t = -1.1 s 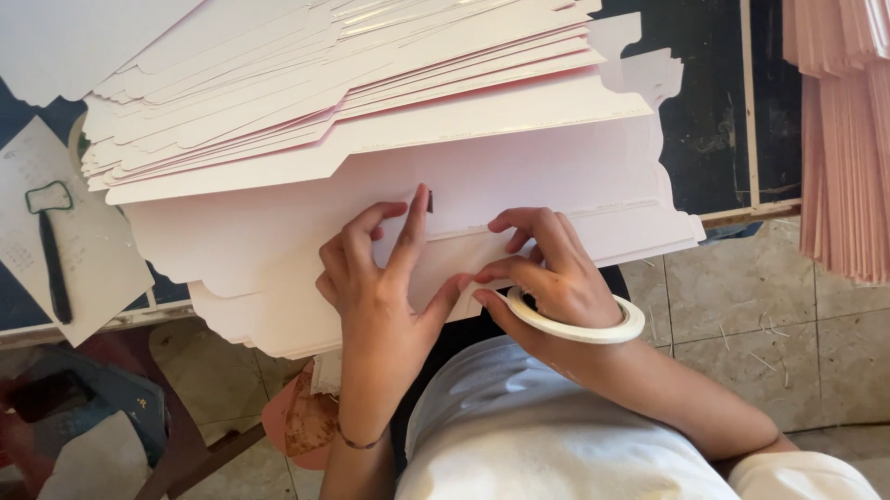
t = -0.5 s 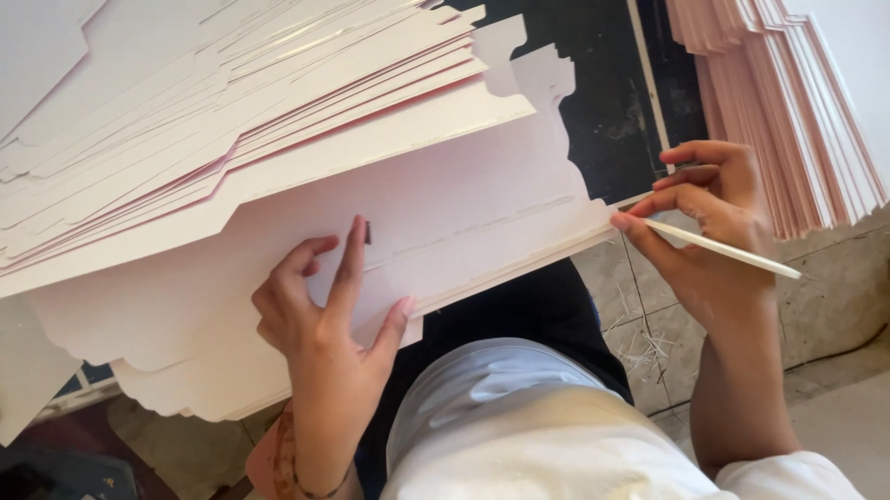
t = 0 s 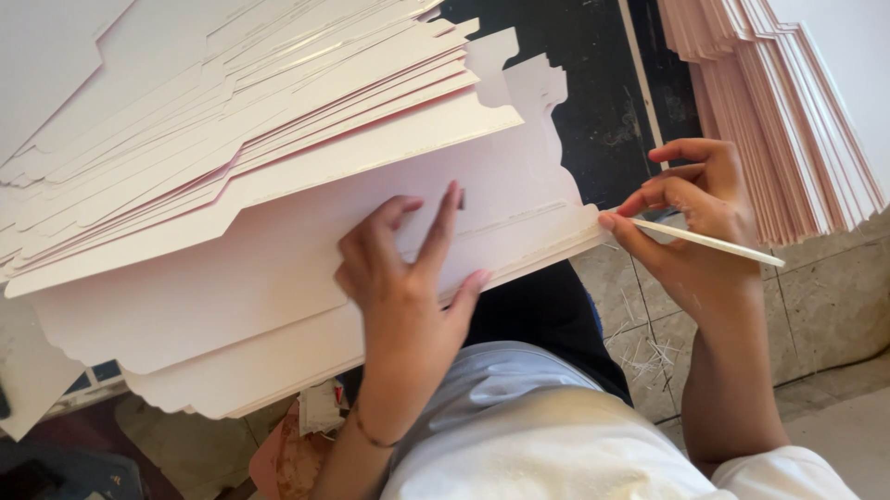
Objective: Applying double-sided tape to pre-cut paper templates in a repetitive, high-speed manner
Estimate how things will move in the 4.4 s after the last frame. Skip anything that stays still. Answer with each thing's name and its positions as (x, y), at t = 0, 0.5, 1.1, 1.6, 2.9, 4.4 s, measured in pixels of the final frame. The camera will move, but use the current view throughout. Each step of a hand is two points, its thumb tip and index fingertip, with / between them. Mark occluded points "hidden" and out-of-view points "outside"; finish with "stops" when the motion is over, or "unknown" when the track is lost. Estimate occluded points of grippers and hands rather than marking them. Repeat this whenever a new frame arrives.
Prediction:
roll of white double-sided tape: (706, 242) (664, 247) (631, 287) (534, 320) (722, 239) (641, 308)
pale pink paper template: (320, 243) (269, 232) (248, 205) stops
pale pink paper template: (362, 308) (310, 285) (288, 272) (301, 261) stops
pale pink paper template: hidden (367, 311) (367, 311) (367, 311) (367, 311) (290, 266)
small dark cutting blade: (460, 199) (371, 176) (353, 199) (339, 218) (355, 219) (526, 195)
left hand: (487, 278)/(457, 191) (311, 242)/(357, 163) (503, 241)/(526, 201) (381, 288)/(328, 212) (406, 302)/(350, 217) (501, 237)/(532, 198)
right hand: (602, 217)/(624, 212) (549, 214)/(572, 210) (541, 235)/(554, 237) (438, 311)/(433, 299) (616, 216)/(636, 212) (558, 246)/(567, 245)

